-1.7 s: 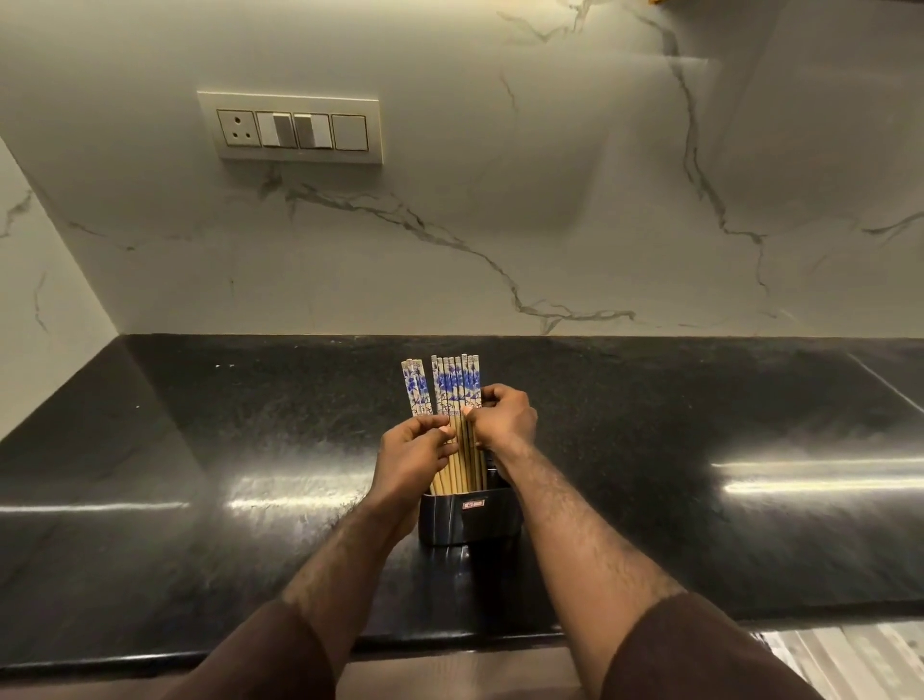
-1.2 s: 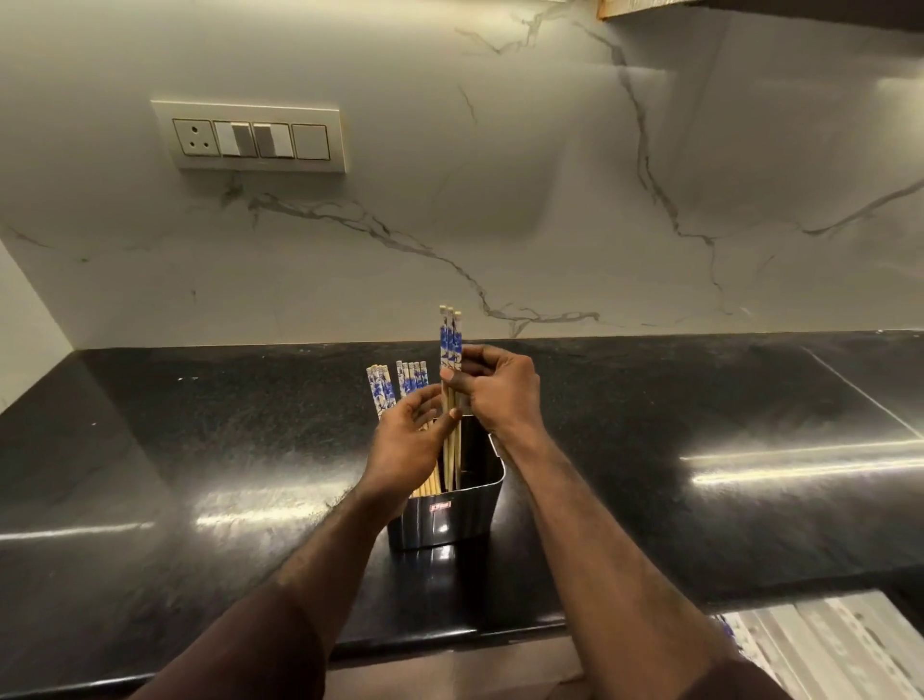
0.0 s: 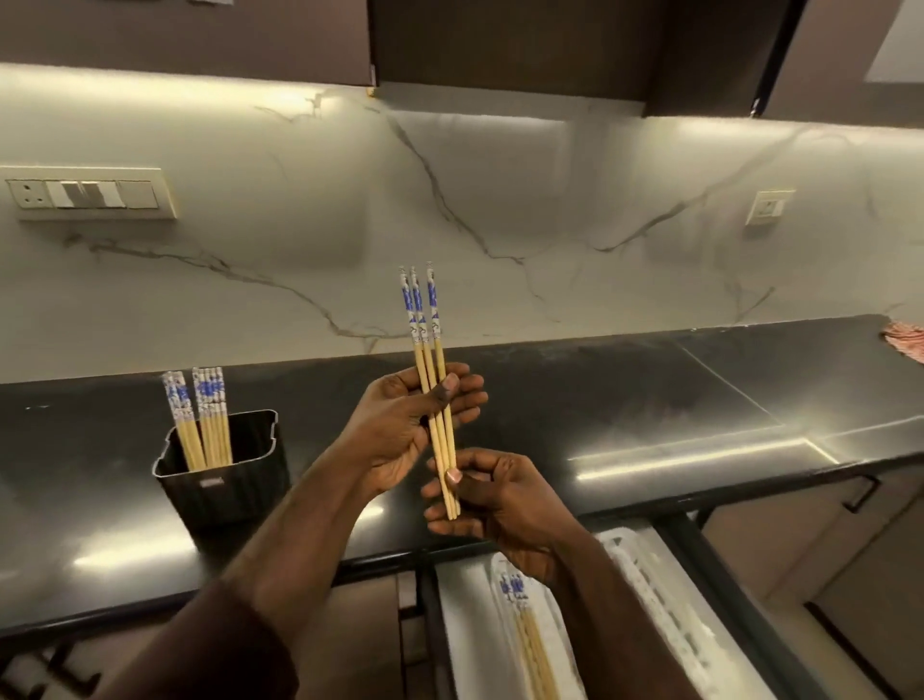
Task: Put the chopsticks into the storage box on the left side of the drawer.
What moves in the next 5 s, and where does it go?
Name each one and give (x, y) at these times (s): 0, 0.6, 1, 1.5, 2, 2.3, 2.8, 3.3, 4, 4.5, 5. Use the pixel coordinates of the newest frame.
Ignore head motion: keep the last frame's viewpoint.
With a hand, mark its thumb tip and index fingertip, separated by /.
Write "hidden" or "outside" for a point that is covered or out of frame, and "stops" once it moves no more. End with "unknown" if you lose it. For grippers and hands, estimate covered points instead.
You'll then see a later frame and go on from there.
bunch of blue-patterned wooden chopsticks: (435, 393) (596, 516) (595, 561) (593, 580) (588, 613) (579, 624) (589, 651) (563, 634) (550, 627) (556, 632) (559, 636)
left hand: (451, 385)/(468, 373) (602, 516)/(605, 502) (600, 562)/(605, 547) (607, 585)/(603, 568) (600, 618)/(596, 604) (587, 633)/(587, 619) (590, 646)/(585, 644) (578, 644)/(566, 640) (568, 649)/(555, 639) (561, 652)/(562, 640) (561, 654)/(561, 650)
right hand: (449, 476)/(429, 469) (610, 610)/(594, 603) (616, 659)/(599, 650) (620, 660)/(606, 660) (628, 689)/(616, 688) (627, 694)/(619, 692) outside (569, 669)/(580, 676) (566, 659)/(576, 659) (567, 652)/(576, 652) (576, 654)/(578, 650)

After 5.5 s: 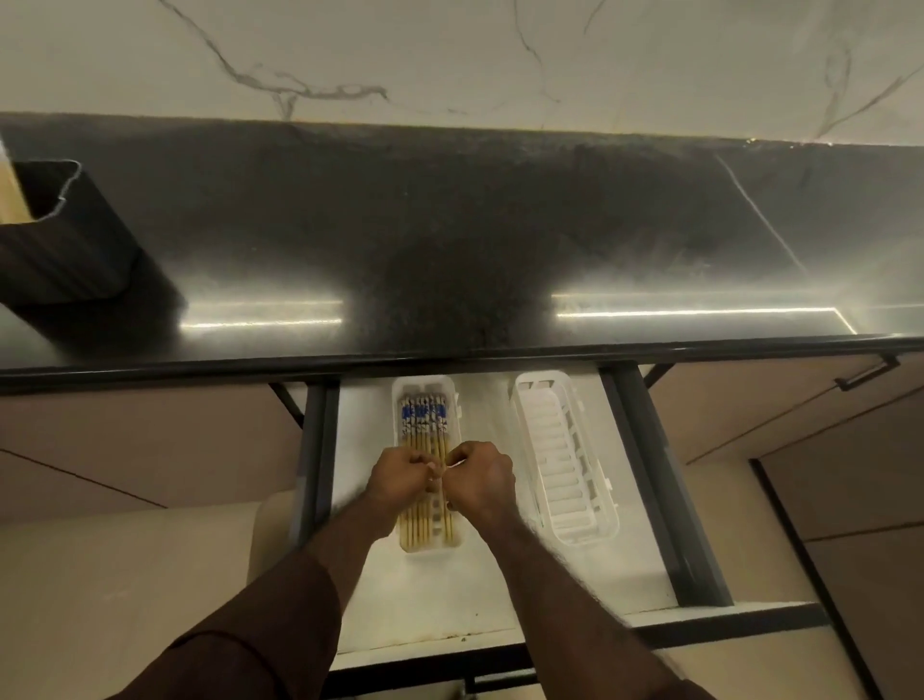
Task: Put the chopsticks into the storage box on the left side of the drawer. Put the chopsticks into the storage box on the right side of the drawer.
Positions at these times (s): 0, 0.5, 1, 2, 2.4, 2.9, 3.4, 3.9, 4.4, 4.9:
bunch of blue-patterned wooden chopsticks: hidden hidden (16, 182) (16, 182) (15, 183) outside outside (117, 203) (626, 529) (678, 445)
left hand: (430, 481)/(445, 474) (204, 333)/(228, 332) outside outside outside outside outside (101, 281)/(136, 271) (593, 614)/(622, 603) (665, 487)/(678, 481)
right hand: (441, 461)/(448, 458) (267, 337)/(270, 346) outside outside (10, 189)/(22, 161) outside outside (82, 170)/(117, 121) (632, 538)/(631, 468) (694, 440)/(684, 416)

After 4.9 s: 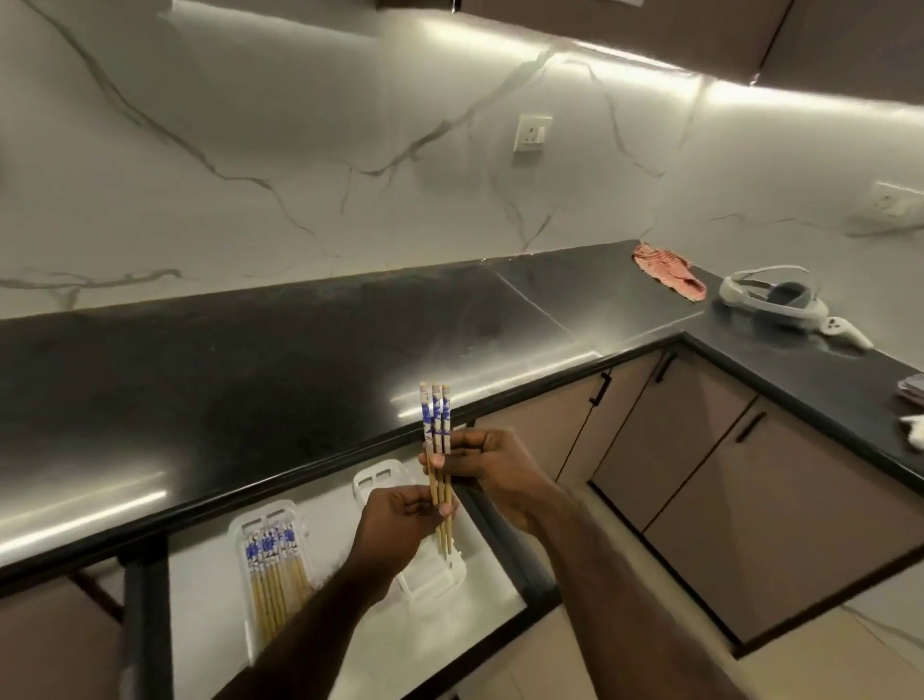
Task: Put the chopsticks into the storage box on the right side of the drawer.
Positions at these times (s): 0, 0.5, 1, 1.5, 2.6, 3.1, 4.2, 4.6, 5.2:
bunch of blue-patterned wooden chopsticks: (440, 471) (425, 498) (438, 535) (427, 528) (421, 529) (425, 527) (419, 539) stops
left hand: (447, 505)/(454, 498) (445, 528)/(452, 517) (445, 545)/(455, 543) (434, 538)/(443, 535) (434, 540)/(439, 541) (438, 542)/(441, 546) (370, 516)/(372, 503) (47, 678)/(59, 654) outside
right hand: (438, 461)/(428, 448) (416, 490)/(409, 491) (435, 531)/(423, 523) (429, 525)/(422, 521) (433, 513)/(428, 510) (440, 514)/(433, 510) (392, 469)/(396, 471) (157, 556)/(178, 572) outside

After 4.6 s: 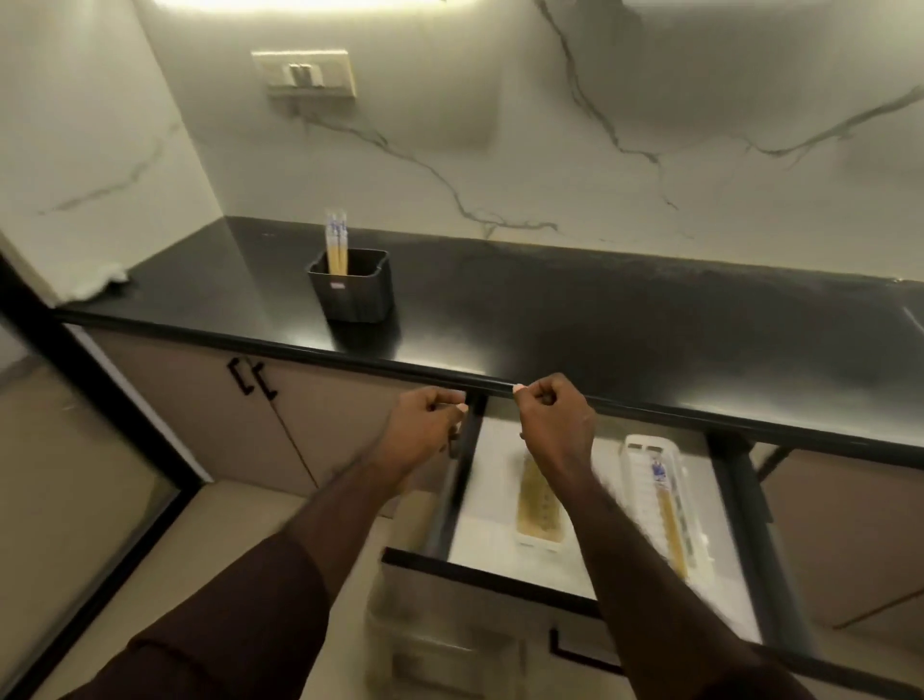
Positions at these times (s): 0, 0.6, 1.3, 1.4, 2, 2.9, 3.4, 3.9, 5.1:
bunch of blue-patterned wooden chopsticks: hidden hidden (312, 230) (312, 230) (329, 246) (332, 249) (334, 251) (339, 221) (509, 292)
left hand: (462, 409)/(465, 404) (266, 313)/(275, 304) (300, 227)/(306, 223) (303, 226)/(310, 221) (320, 234)/(319, 225) (322, 236)/(320, 232) (322, 238)/(321, 234) (340, 223)/(346, 219) (508, 310)/(522, 310)
right hand: (520, 382)/(526, 397) (326, 300)/(331, 310) (325, 229)/(333, 227) (325, 230)/(336, 227) (332, 235)/(344, 235) (331, 241)/(337, 244) (331, 241)/(336, 244) (342, 203)/(346, 204) (523, 245)/(526, 243)

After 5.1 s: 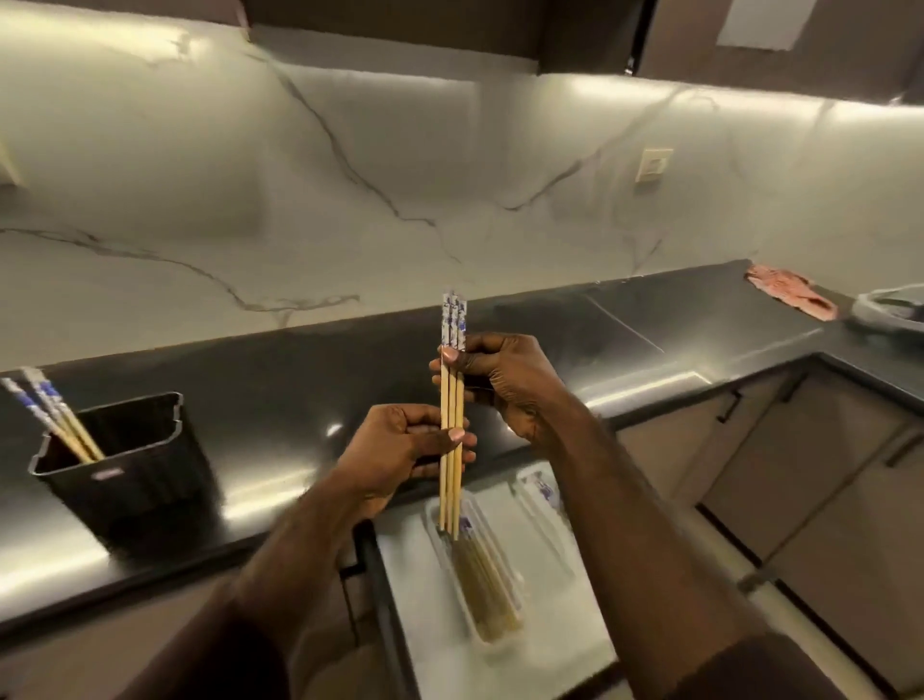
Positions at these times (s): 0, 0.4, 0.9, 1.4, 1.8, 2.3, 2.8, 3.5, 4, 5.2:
bunch of blue-patterned wooden chopsticks: (452, 416) (658, 447) (637, 454) (610, 489) (611, 531) (589, 523) (581, 523) (583, 523) (586, 522) hidden
left hand: (459, 436)/(465, 426) (662, 479)/(660, 468) (641, 474)/(641, 471) (622, 506)/(624, 494) (616, 535)/(622, 530) (592, 527)/(593, 519) (588, 528)/(592, 523) (586, 524)/(581, 525) (583, 519)/(588, 520) (415, 506)/(427, 500)
right hand: (447, 359)/(442, 354) (657, 410)/(644, 400) (621, 437)/(618, 428) (607, 481)/(590, 476) (603, 521)/(592, 522) (595, 520)/(581, 526) (593, 523)/(580, 531) (591, 519)/(582, 523) (592, 516)/(582, 524) (451, 476)/(448, 487)

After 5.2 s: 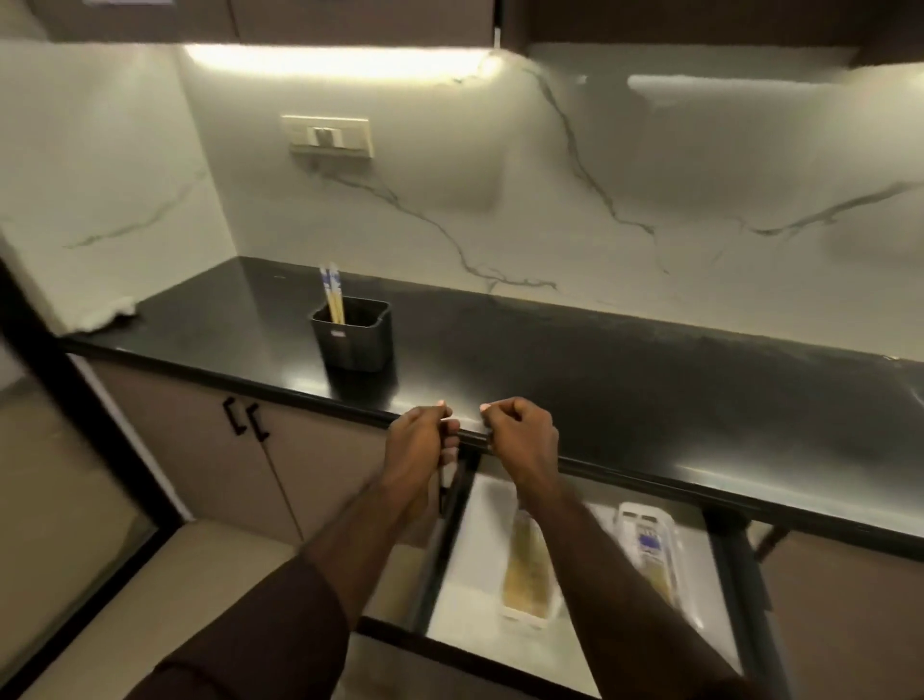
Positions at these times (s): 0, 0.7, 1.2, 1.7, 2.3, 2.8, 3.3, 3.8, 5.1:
bunch of blue-patterned wooden chopsticks: (335, 300) (335, 300) (335, 300) (334, 298) (342, 305) (342, 263) (369, 232) (441, 288) (759, 470)
left hand: (443, 409)/(457, 413) (219, 321)/(231, 326) (276, 270)/(285, 271) (303, 261)/(310, 263) (318, 269)/(321, 267) (340, 241)/(354, 243) (365, 212)/(371, 210) (442, 253)/(453, 250) (782, 435)/(788, 431)
right hand: (484, 408)/(481, 416) (276, 303)/(273, 310) (316, 273)/(320, 277) (336, 313)/(346, 311) (332, 319)/(335, 319) (339, 268)/(338, 271) (368, 288)/(369, 286) (438, 356)/(430, 348) (732, 550)/(715, 535)

